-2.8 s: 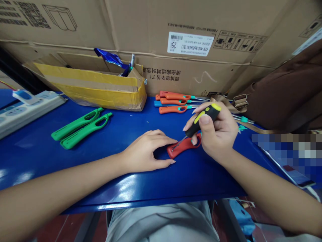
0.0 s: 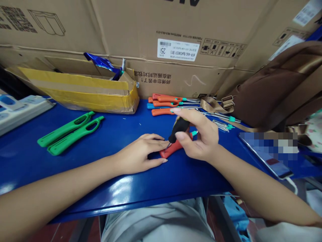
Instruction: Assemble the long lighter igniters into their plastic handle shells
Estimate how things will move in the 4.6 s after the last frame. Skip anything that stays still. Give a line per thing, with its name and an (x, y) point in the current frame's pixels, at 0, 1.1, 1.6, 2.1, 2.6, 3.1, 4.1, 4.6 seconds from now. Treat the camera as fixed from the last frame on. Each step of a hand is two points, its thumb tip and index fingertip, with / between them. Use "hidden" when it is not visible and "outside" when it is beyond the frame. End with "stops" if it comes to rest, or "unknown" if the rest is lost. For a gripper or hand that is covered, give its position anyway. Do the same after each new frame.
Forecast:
black and yellow screwdriver: (179, 128) (179, 128) (176, 129) (174, 127) (171, 131) (171, 132) (173, 135) (168, 129)
right hand: (174, 135)/(171, 112) (169, 134)/(169, 117) (173, 131)/(168, 115) (182, 124)/(169, 110) (172, 134)/(163, 117) (170, 136)/(165, 123) (165, 139)/(159, 129) (169, 137)/(157, 114)

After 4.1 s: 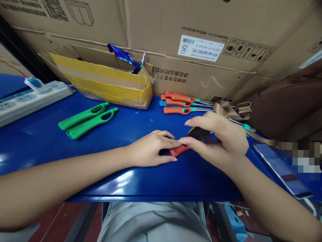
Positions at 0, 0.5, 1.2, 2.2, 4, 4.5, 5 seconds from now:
black and yellow screwdriver: (195, 134) (189, 127) (193, 133) (192, 126) (189, 132) (188, 131) (185, 133)
red long lighter: (182, 149) (185, 147) (184, 147) (187, 145) stops
right hand: (184, 137)/(181, 126) (188, 136)/(181, 111) (186, 136)/(186, 123) (197, 128)/(184, 117) (191, 133)/(192, 133) (199, 129)/(199, 132) (185, 128)/(180, 126)

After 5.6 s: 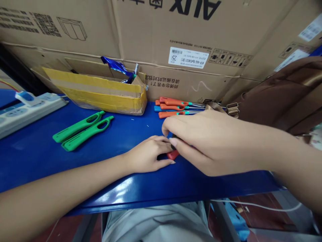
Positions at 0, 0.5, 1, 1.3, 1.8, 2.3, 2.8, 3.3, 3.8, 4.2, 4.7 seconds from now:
black and yellow screwdriver: (174, 143) (177, 143) (175, 144) (177, 144) (181, 143) (181, 139) (204, 126) (202, 111) (218, 106) (199, 117) (193, 124)
red long lighter: (174, 154) (175, 154) (176, 153) (175, 153) (176, 153) (179, 151) (183, 145) (187, 143) (167, 104) (179, 94) (174, 99)
left hand: (174, 163)/(176, 157) (175, 163)/(175, 158) (175, 163)/(176, 158) (175, 163)/(177, 158) (175, 163)/(177, 157) (175, 163)/(176, 158) (171, 160)/(178, 149) (180, 149)/(187, 136) (162, 108)/(162, 108) (173, 95)/(176, 93) (169, 97)/(173, 99)
right hand: (172, 142)/(175, 142) (177, 143)/(181, 144) (175, 137)/(179, 138) (186, 145)/(182, 147) (187, 147)/(181, 147) (181, 142)/(180, 140) (196, 111)/(209, 125) (205, 109)/(203, 108) (221, 108)/(216, 102) (199, 123)/(196, 121) (192, 128)/(189, 126)

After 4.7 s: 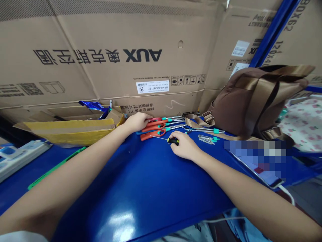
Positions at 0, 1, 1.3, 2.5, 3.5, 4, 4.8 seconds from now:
black and yellow screwdriver: (172, 141) (167, 137) (165, 138) (167, 136) stops
green handle shell half: (67, 176) (67, 176) (63, 178) (147, 178) (149, 172) (151, 171) (149, 155)
green handle shell half: (57, 178) (57, 178) (57, 178) (145, 172) (145, 160) (159, 138) (156, 175)
left hand: (148, 120)/(153, 120) (100, 156)/(94, 158) (85, 169)/(84, 157) (153, 182)/(157, 172) (148, 171)/(146, 152) (140, 173)/(146, 163) (139, 167)/(151, 158)
right hand: (173, 144)/(170, 143) (171, 138)/(163, 136) (169, 138)/(163, 136) (155, 171)/(154, 163) (158, 150)/(161, 155) (164, 137)/(169, 138) (160, 169)/(163, 166)

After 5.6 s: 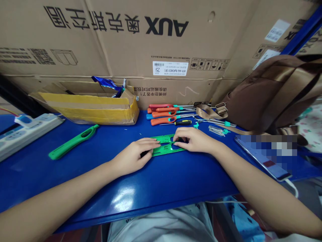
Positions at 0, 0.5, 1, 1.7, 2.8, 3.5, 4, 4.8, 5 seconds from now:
green handle shell half: (167, 149) (168, 152) (169, 152) (168, 151) (157, 151) (157, 151) (157, 151) (160, 150) (160, 149)
metal igniter tube with white wires: hidden hidden hidden (210, 121) (176, 129) (172, 140) (173, 146) (170, 142) (170, 144)
left hand: (153, 151)/(164, 147) (153, 152)/(164, 148) (154, 152)/(163, 149) (158, 158)/(164, 150) (149, 142)/(150, 133) (151, 144)/(155, 141) (152, 144)/(156, 143) (153, 160)/(164, 156) (152, 163)/(164, 161)
right hand: (175, 145)/(174, 143) (176, 147)/(175, 146) (202, 115)/(201, 116) (216, 125)/(212, 123) (180, 132)/(175, 130) (177, 141)/(172, 142) (177, 147)/(175, 148) (172, 142)/(181, 147) (171, 143)/(183, 147)

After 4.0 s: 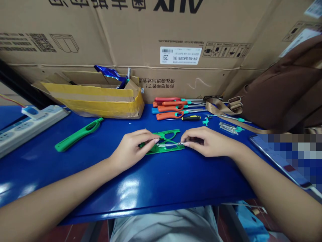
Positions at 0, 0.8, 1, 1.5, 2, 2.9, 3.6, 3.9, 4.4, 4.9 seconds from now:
left hand: (158, 140)/(162, 139) (159, 158)/(171, 155) (158, 161)/(171, 160) (159, 153)/(169, 150) (162, 162)/(171, 158) (159, 145)/(162, 141) (159, 148)/(165, 145) (158, 148)/(165, 145) (162, 156)/(166, 146) (161, 154)/(166, 146)
right hand: (185, 145)/(183, 146) (179, 139)/(189, 145) (178, 140)/(191, 145) (180, 149)/(191, 149) (180, 145)/(193, 146) (185, 141)/(182, 144) (187, 146)/(183, 147) (187, 145)/(186, 146) (186, 144)/(186, 145) (185, 141)/(184, 144)

